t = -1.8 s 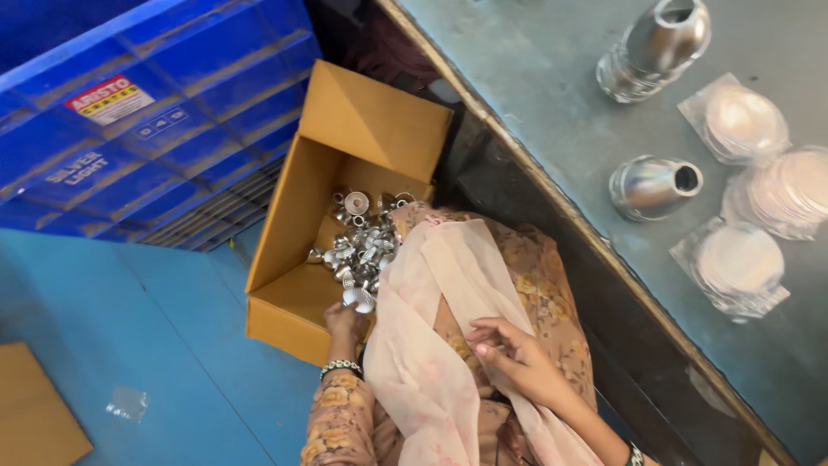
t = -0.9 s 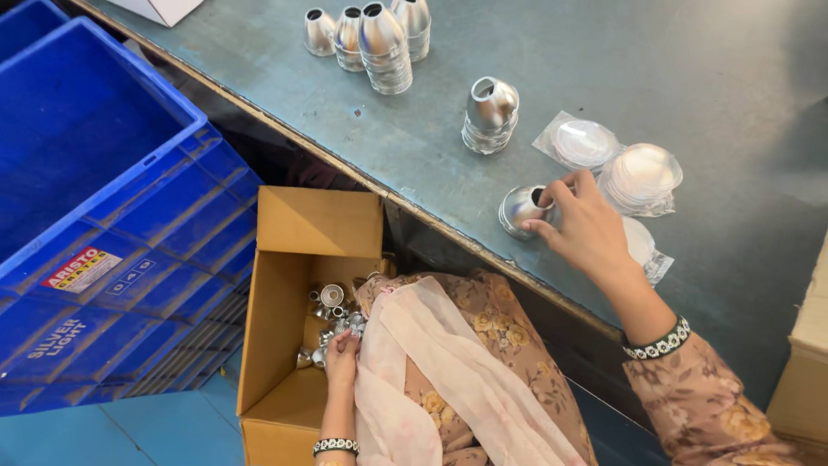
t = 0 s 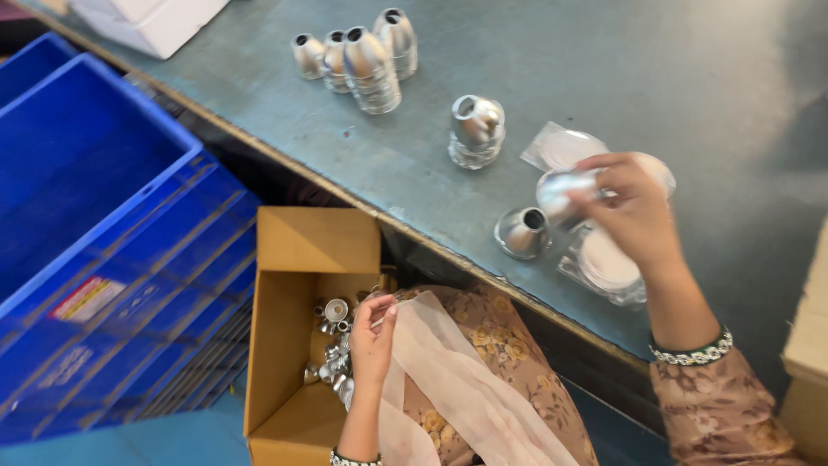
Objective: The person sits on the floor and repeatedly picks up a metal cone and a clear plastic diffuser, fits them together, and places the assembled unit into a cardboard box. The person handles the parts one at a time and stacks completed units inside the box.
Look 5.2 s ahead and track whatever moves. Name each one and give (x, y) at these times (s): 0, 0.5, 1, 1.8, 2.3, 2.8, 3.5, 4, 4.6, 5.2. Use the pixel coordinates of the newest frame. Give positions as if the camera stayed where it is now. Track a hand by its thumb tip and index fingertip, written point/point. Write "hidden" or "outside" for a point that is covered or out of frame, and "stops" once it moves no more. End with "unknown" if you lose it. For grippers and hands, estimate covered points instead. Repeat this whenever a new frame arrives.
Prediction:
silver metal cone: (567, 193) (709, 295) (699, 293) (594, 321) (554, 356) (551, 379) (548, 385) (543, 380) (538, 352) (518, 351)
clear plastic diffuser disc: (609, 258) (620, 262) (618, 264) (529, 354) (519, 355) (529, 377) (525, 381) (521, 380) (536, 357) (517, 355)
left hand: (394, 311)/(392, 302) (624, 292)/(638, 238) (625, 290)/(647, 232) (524, 364)/(521, 330) (516, 389)/(510, 321) (524, 413)/(525, 341) (521, 421)/(526, 346) (518, 424)/(521, 346) (534, 388)/(521, 323) (517, 363)/(509, 317)
right hand: (576, 195)/(587, 196) (767, 301)/(725, 275) (758, 294)/(710, 269) (626, 290)/(588, 309) (555, 385)/(585, 346) (546, 417)/(579, 377) (544, 420)/(577, 381) (541, 420)/(571, 380) (531, 343)/(532, 311) (523, 348)/(525, 334)

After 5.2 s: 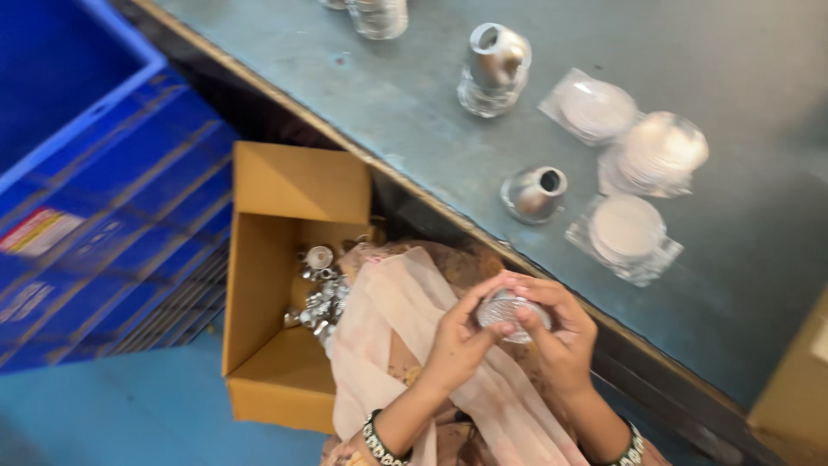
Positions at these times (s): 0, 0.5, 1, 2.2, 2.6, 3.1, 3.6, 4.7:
silver metal cone: (534, 193) (534, 193) (534, 193) (534, 193) (534, 193) (562, 184) (747, 240) (665, 267)
clear plastic diffuser disc: (627, 227) (627, 227) (627, 227) (627, 227) (627, 227) (627, 227) (627, 227) (595, 258)
left hand: (512, 327)/(506, 279) (513, 319)/(512, 287) (511, 322)/(511, 296) (328, 337)/(312, 341) (336, 291)/(326, 288) (397, 265)/(387, 251) (626, 264)/(631, 212) (618, 296)/(624, 222)
right hand: (519, 312)/(522, 297) (533, 328)/(546, 296) (518, 328)/(522, 306) (464, 326)/(457, 309) (537, 193)/(588, 155) (543, 203)/(581, 199) (807, 266)/(762, 244) (662, 295)/(709, 257)

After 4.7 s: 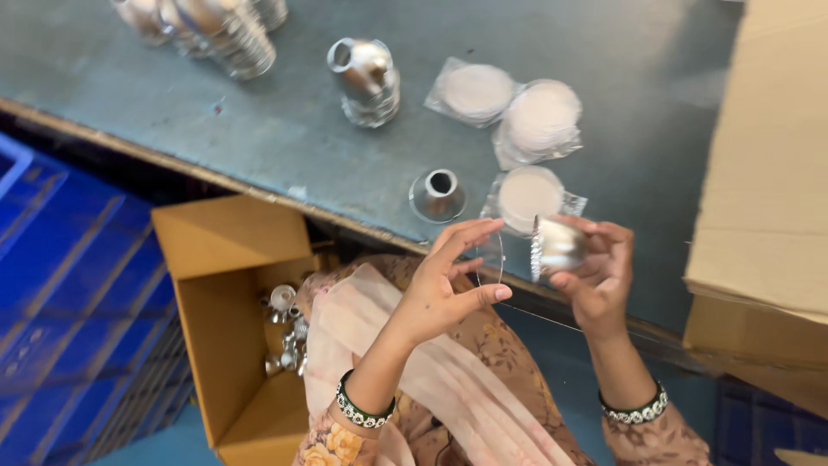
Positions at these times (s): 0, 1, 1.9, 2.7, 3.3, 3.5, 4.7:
silver metal cone: (556, 249) (485, 284) (480, 289) (478, 301) (472, 312) (473, 310) (455, 340)
clear plastic diffuser disc: (490, 259) (464, 291) (460, 295) (479, 307) (474, 325) (475, 325) (457, 346)
left hand: (508, 296)/(500, 222) (472, 337)/(457, 266) (469, 336)/(455, 268) (481, 343)/(438, 273) (459, 334)/(447, 290) (460, 335)/(449, 290) (446, 347)/(435, 311)
right hand: (557, 278)/(592, 228) (490, 301)/(500, 255) (483, 307)/(492, 261) (475, 312)/(482, 266) (463, 340)/(464, 319) (465, 340)/(468, 322) (470, 339)/(462, 311)

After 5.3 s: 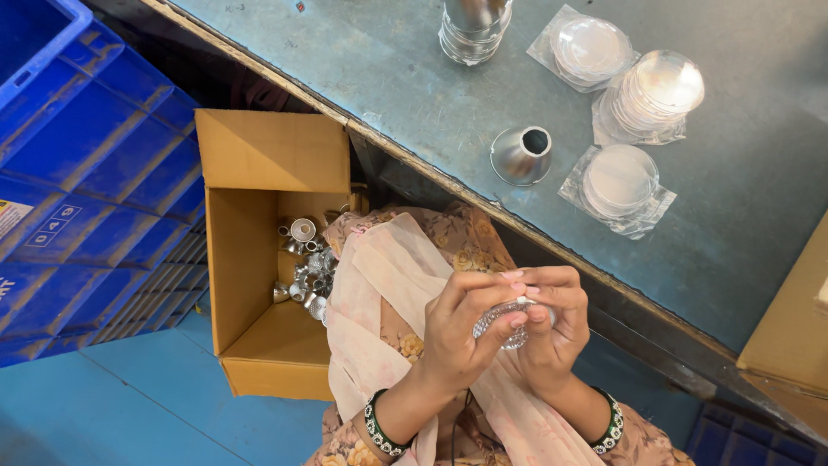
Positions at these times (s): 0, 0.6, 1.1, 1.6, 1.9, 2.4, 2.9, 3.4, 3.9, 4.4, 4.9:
silver metal cone: (515, 320) (503, 270) (500, 269) (282, 269) (316, 342) hidden hidden hidden hidden hidden hidden
silver metal cone: (521, 154) (521, 154) (521, 154) (521, 154) (521, 154) (521, 154) (521, 154) (713, 161) (736, 189) (724, 187) (624, 219)
clear plastic diffuser disc: (514, 324) (494, 281) (490, 279) (281, 269) (316, 340) hidden hidden hidden hidden hidden hidden
clear plastic diffuser disc: (620, 179) (620, 179) (620, 179) (620, 179) (620, 179) (620, 179) (620, 179) (620, 179) (620, 179) (639, 165) (590, 216)
left hand: (525, 315)/(514, 290) (504, 311)/(478, 251) (508, 312)/(495, 258) (277, 280)/(270, 280) (312, 335)/(297, 344) (322, 315)/(303, 321) (320, 289)/(312, 283) (420, 193)/(409, 174) (631, 204)/(665, 133) (649, 196)/(679, 121) (602, 266)/(608, 179)
right hand: (535, 312)/(532, 292) (537, 255)/(502, 241) (526, 260)/(499, 251) (472, 292)/(455, 276) (462, 297)/(446, 292) (461, 298)/(444, 295) (520, 183)/(551, 148) (765, 189)/(728, 182) (777, 211)/(741, 191) (771, 210)/(731, 199) (631, 254)/(675, 207)

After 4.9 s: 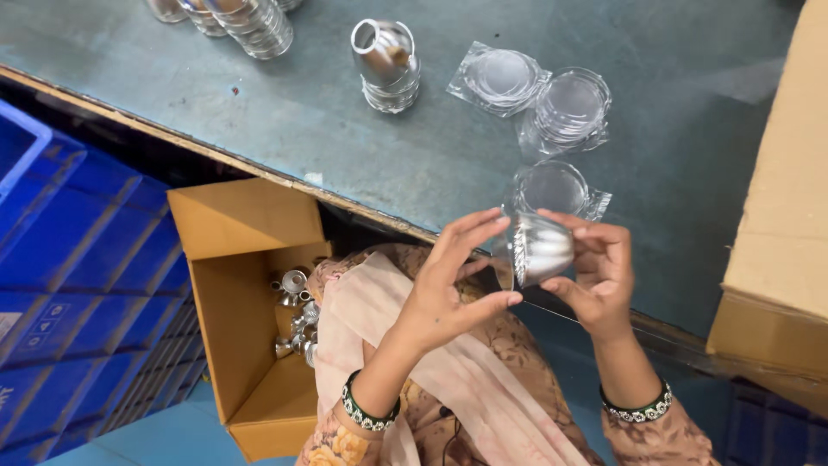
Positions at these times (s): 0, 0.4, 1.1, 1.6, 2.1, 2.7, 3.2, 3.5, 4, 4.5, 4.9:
silver metal cone: (540, 249) (499, 271) (490, 280) (492, 293) (484, 294) (486, 297) (459, 295) (444, 297) (314, 383) (328, 373) hidden
clear plastic diffuser disc: (505, 252) (480, 276) (472, 285) (494, 298) (488, 305) (492, 307) (465, 307) (449, 307) (314, 383) (328, 373) hidden
left hand: (516, 302)/(505, 221) (492, 327)/(478, 255) (486, 331)/(468, 259) (490, 329)/(449, 262) (463, 319)/(470, 275) (476, 322)/(476, 281) (468, 320)/(467, 292) (447, 319)/(441, 291) (312, 378)/(299, 382) (310, 390)/(298, 394) (313, 372)/(326, 378)
right hand: (548, 283)/(579, 231) (513, 301)/(517, 250) (503, 306)/(503, 252) (506, 295)/(497, 250) (486, 312)/(485, 294) (497, 307)/(494, 291) (496, 311)/(493, 282) (474, 309)/(469, 278) (465, 310)/(455, 296) (454, 318)/(444, 310) (460, 273)/(456, 297)

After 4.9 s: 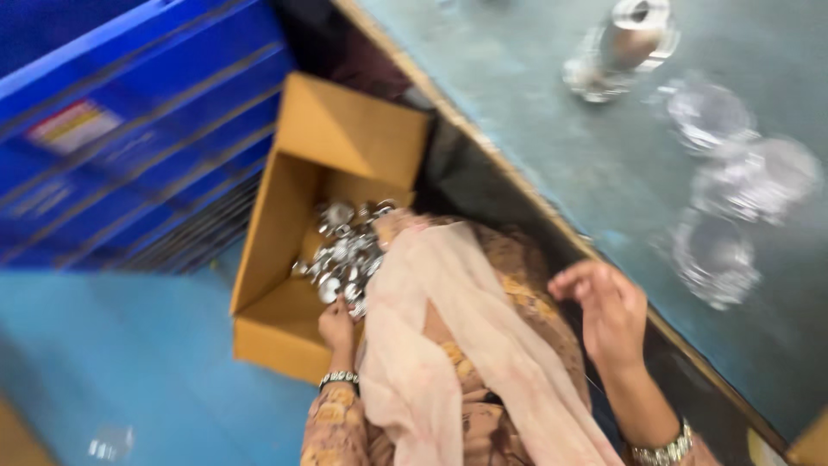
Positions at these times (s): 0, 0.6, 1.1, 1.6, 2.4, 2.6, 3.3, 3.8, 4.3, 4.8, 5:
silver metal cone: (637, 34) (616, 16) outside (808, 297) (788, 285) (772, 280) (701, 286) (682, 296) (670, 315) (665, 327) (663, 327)
clear plastic diffuser disc: (713, 250) (713, 250) (713, 250) (718, 238) (698, 211) (691, 214) (633, 274) (634, 292) (622, 307) (618, 318) (616, 318)
clear plastic diffuser disc: hidden hidden hidden hidden (738, 204) (719, 205) stops
left hand: (345, 296)/(352, 306) (356, 279)/(346, 270) (431, 245)/(421, 228) (719, 278)/(787, 213) (737, 239)/(761, 185) (729, 240)/(740, 186) (646, 300)/(641, 237) (641, 332)/(653, 252) (630, 348)/(652, 268) (625, 357)/(647, 282) (623, 357)/(645, 282)
right hand: (602, 268)/(581, 289) (577, 48)/outside outside outside outside/(807, 270) outside/(785, 262) (779, 291)/(676, 242) (661, 338)/(698, 273) (630, 349)/(679, 308) (631, 352)/(677, 323) (632, 351)/(673, 323)

